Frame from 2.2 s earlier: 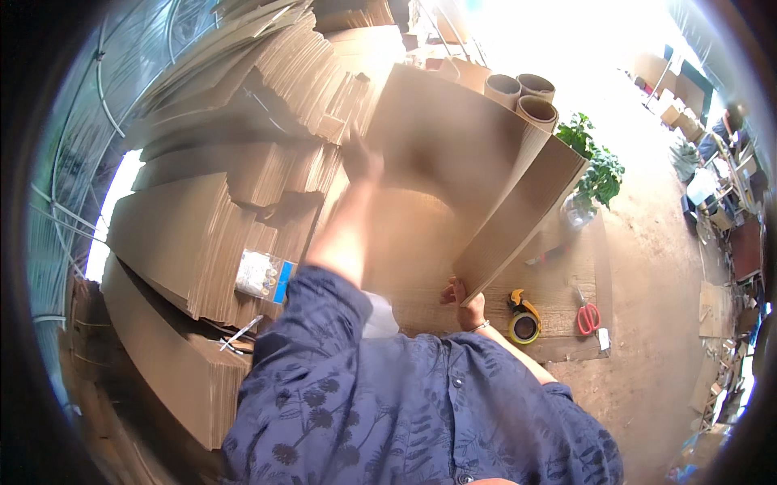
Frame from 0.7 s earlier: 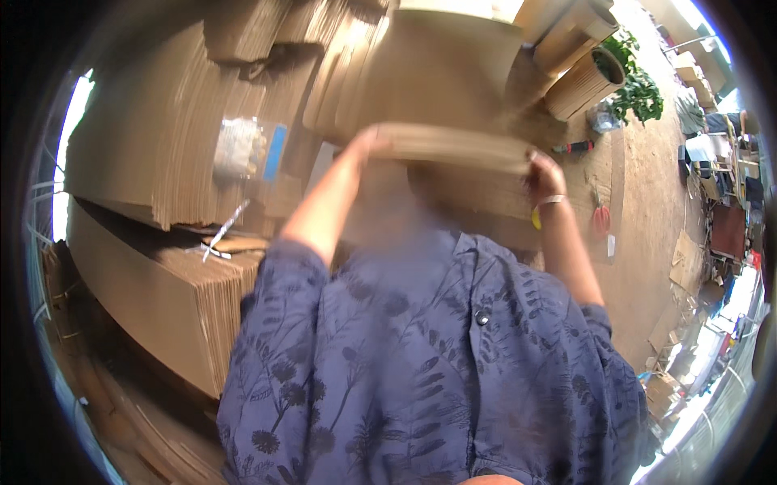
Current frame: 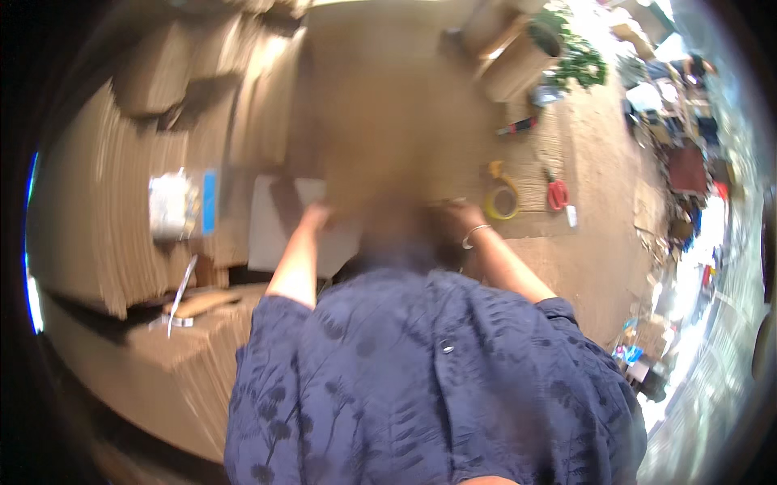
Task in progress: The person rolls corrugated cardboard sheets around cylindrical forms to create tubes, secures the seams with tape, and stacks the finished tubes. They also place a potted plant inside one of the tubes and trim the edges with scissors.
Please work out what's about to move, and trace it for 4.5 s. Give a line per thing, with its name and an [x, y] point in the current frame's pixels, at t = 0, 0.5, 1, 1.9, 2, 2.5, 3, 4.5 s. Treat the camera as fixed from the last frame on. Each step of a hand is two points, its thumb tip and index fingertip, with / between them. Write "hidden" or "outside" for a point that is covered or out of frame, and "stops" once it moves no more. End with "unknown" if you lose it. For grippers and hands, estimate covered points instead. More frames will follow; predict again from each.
corrugated cardboard sheet: [395, 121] [391, 106] [378, 102] [384, 121] [388, 116] [384, 127] [384, 127] [382, 97]
leafy plant in plastic-wrapped pot: [566, 78] [566, 78] [542, 66] [541, 76] [550, 82] [608, 169] [603, 235] [420, 148]
left hand: [330, 209]/[329, 203] [379, 224]/[372, 202] [365, 235]/[350, 224] [375, 253]/[361, 245] [378, 249]/[365, 240] [372, 244]/[364, 234] [335, 303]/[327, 293] [365, 198]/[358, 193]
right hand: [438, 205]/[436, 201] [466, 176]/[461, 172] [518, 94]/[518, 95] [523, 89]/[518, 84] [535, 93]/[527, 92] [590, 179]/[577, 169] [580, 237]/[561, 221] [442, 150]/[446, 150]

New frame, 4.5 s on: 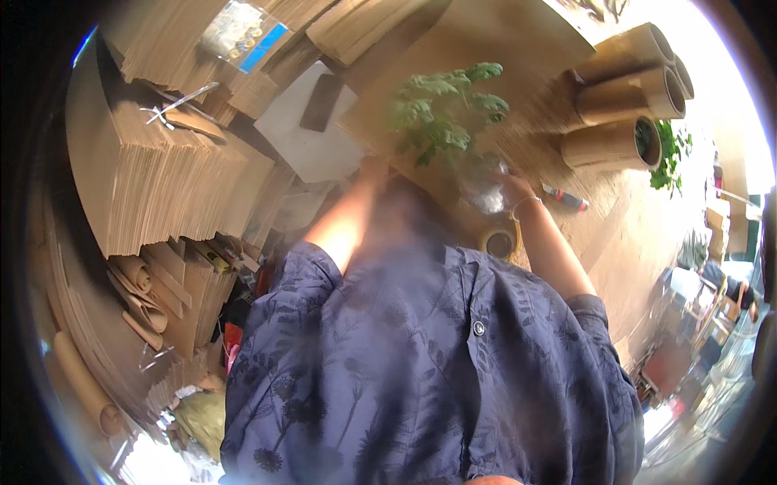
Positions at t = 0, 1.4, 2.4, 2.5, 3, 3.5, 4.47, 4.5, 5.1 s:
corrugated cardboard sheet: [474, 85] [455, 85] [449, 112] [454, 116] [440, 93] [458, 70] [456, 65] [460, 67] [458, 61]
leafy plant in plastic-wrapped pot: [464, 145] [429, 150] [424, 151] [431, 151] [427, 128] [451, 117] [461, 101] [464, 103] hidden
left hand: [391, 154]/[390, 146] [423, 193]/[424, 186] [433, 185]/[435, 188] [433, 183]/[435, 185] [428, 179]/[432, 180] [450, 139]/[448, 127] [491, 158]/[498, 137] [487, 159]/[496, 135] [489, 126]/[496, 104]
right hand: [486, 170]/[490, 175] [466, 166]/[486, 166] [455, 169]/[459, 169] [451, 164]/[456, 167] [445, 192]/[475, 149] [447, 187]/[476, 143] [485, 166]/[479, 143] [485, 163]/[479, 142] [477, 160]/[497, 118]

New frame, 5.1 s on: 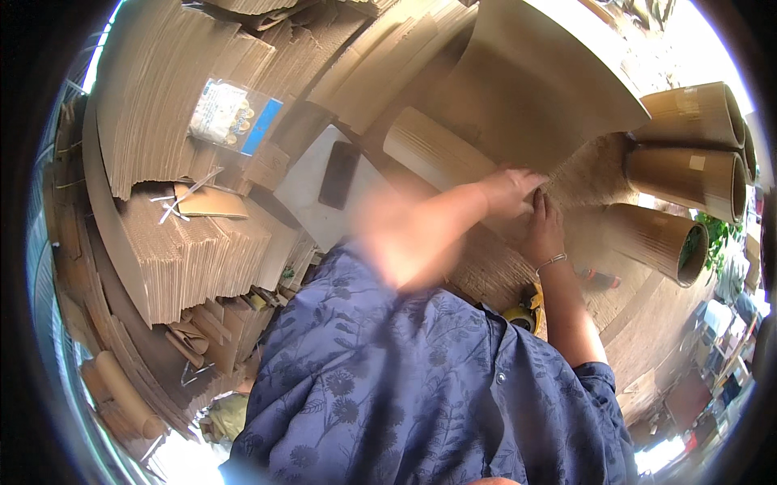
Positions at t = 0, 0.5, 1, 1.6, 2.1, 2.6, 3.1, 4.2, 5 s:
corrugated cardboard sheet: [498, 121] [505, 143] [489, 128] [510, 125] [510, 115] [509, 112] [501, 111] [509, 110] [503, 118]
leafy plant in plastic-wrapped pot: hidden hidden [535, 221] [544, 208] [550, 195] [543, 190] [545, 190] [560, 195] [570, 203]
short cardboard tube with plant: [656, 241] [656, 241] [656, 241] [656, 241] [662, 239] [678, 262] [669, 281] stops
tall cardboard tube: [685, 178] [685, 178] [685, 178] [685, 178] [685, 178] [685, 178] [685, 178] [498, 267] [461, 209]
left hand: [527, 205]/[538, 177] [477, 125]/[469, 110] [512, 226]/[542, 180] [518, 215]/[553, 168] [518, 210]/[551, 165] [516, 210]/[541, 159] [525, 213]/[553, 164] [531, 200]/[548, 162] [545, 201]/[556, 165]
right hand: [511, 237]/[539, 190] [520, 233]/[546, 182] [525, 209]/[539, 174] [655, 279]/[679, 282] [684, 265]/[695, 260] [684, 290]/[690, 295] [713, 213]/[730, 206] [450, 342]/[454, 333] [491, 262]/[493, 237]

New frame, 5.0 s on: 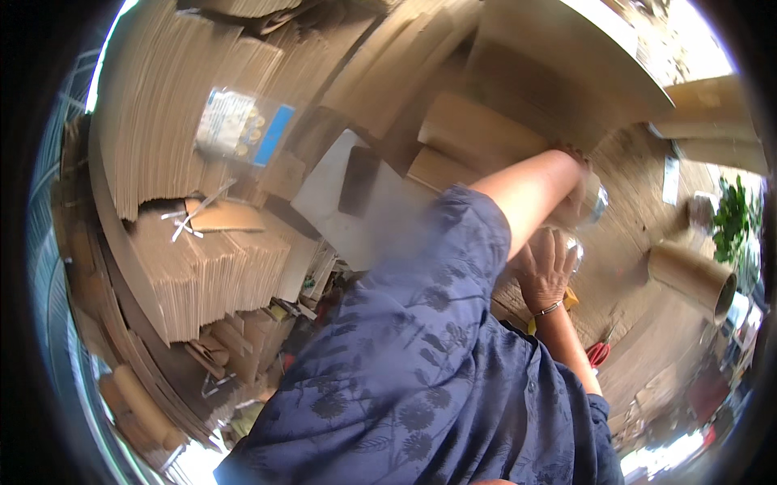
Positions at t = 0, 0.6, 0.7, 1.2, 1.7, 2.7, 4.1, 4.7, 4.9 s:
corrugated cardboard sheet: [522, 115] [500, 129] [509, 127] [515, 122] [514, 119] [529, 113] [532, 108] [515, 118] [529, 109]
leafy plant in plastic-wrapped pot: [595, 200] [582, 196] [583, 200] [577, 199] [592, 203] [579, 198] [601, 202] [581, 202] [579, 202]
tall cardboard tube: [486, 212] [503, 222] [503, 224] [496, 215] [480, 208] [496, 206] [475, 198] [495, 205] [491, 201]
left hand: [570, 199]/[578, 161] [555, 206]/[571, 163] [556, 205]/[570, 160] [555, 202]/[570, 155] [575, 186]/[581, 159] [559, 208]/[571, 165] [583, 190]/[590, 159] [558, 208]/[575, 171] [556, 208]/[570, 167]
right hand: [519, 265]/[521, 240] [521, 270]/[549, 238] [523, 272]/[575, 247] [513, 267]/[572, 246] [522, 270]/[579, 247] [511, 265]/[570, 244] [528, 265]/[583, 245] [508, 262]/[570, 247] [505, 259]/[565, 246]

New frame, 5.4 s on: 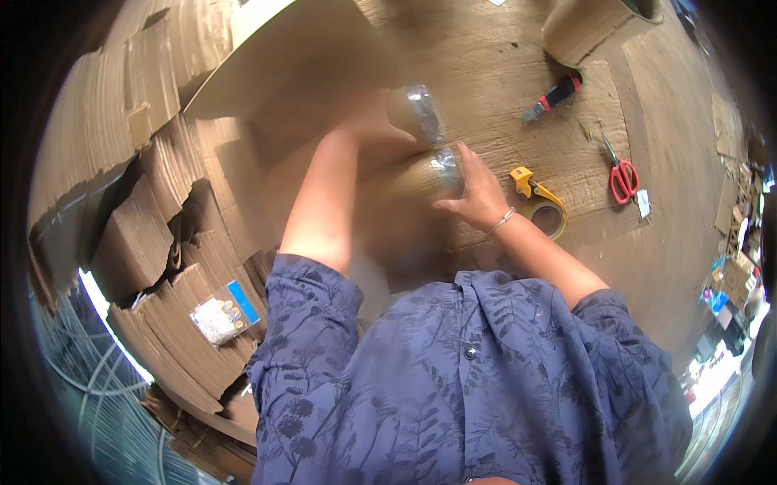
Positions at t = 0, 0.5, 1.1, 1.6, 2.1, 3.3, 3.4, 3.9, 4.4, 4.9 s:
corrugated cardboard sheet: [316, 109] [340, 109] [343, 103] [344, 145] [342, 157] [348, 162] [348, 162] [345, 161] [343, 161] [353, 158]
leafy plant in plastic-wrapped pot: [425, 114] [452, 90] [457, 98] [447, 135] [440, 136] [446, 138] [446, 139] [446, 142] [432, 165] [428, 140]
tall cardboard tube: [374, 194] [370, 195] [376, 198] [400, 244] [413, 273] stops
left hand: [405, 141]/[390, 92] [436, 122]/[407, 74] [442, 128]/[410, 77] [440, 171]/[407, 122] [428, 172]/[409, 135] [435, 186]/[412, 138] [435, 186]/[413, 138] [434, 184]/[413, 137] [437, 182]/[418, 140] [384, 171]/[374, 168]
right hand: [440, 206]/[458, 145] [448, 207]/[415, 158] [456, 213]/[424, 168] [476, 255]/[455, 238] [458, 166]/[430, 102] [458, 164]/[429, 106] [459, 163]/[431, 105] [464, 165]/[429, 114] [454, 180]/[413, 127] [452, 179]/[423, 143]

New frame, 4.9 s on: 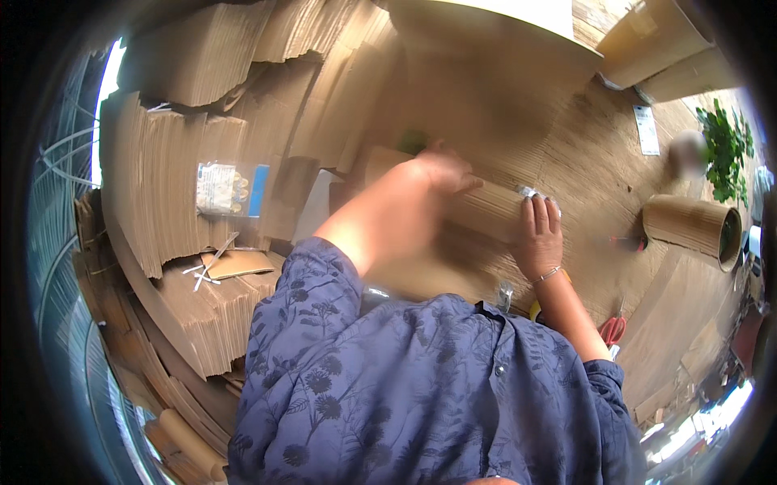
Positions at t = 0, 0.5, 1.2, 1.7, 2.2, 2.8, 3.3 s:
corrugated cardboard sheet: [461, 158] [463, 159] [471, 152] [464, 154] [458, 155] [461, 135] [466, 124]
leafy plant in plastic-wrapped pot: [527, 198] [530, 193] hidden hidden hidden [551, 202] hidden
left hand: [479, 190]/[466, 178] [431, 134]/[424, 116] [446, 130]/[449, 117] [458, 125]/[462, 114] [461, 137]/[452, 133] [504, 194]/[520, 149] [513, 188]/[535, 160]
right hand: [516, 237]/[526, 198] [519, 241]/[529, 187] [527, 230]/[535, 169] [526, 229]/[534, 165] [526, 224]/[531, 163] [534, 200]/[526, 154] [529, 200]/[536, 145]

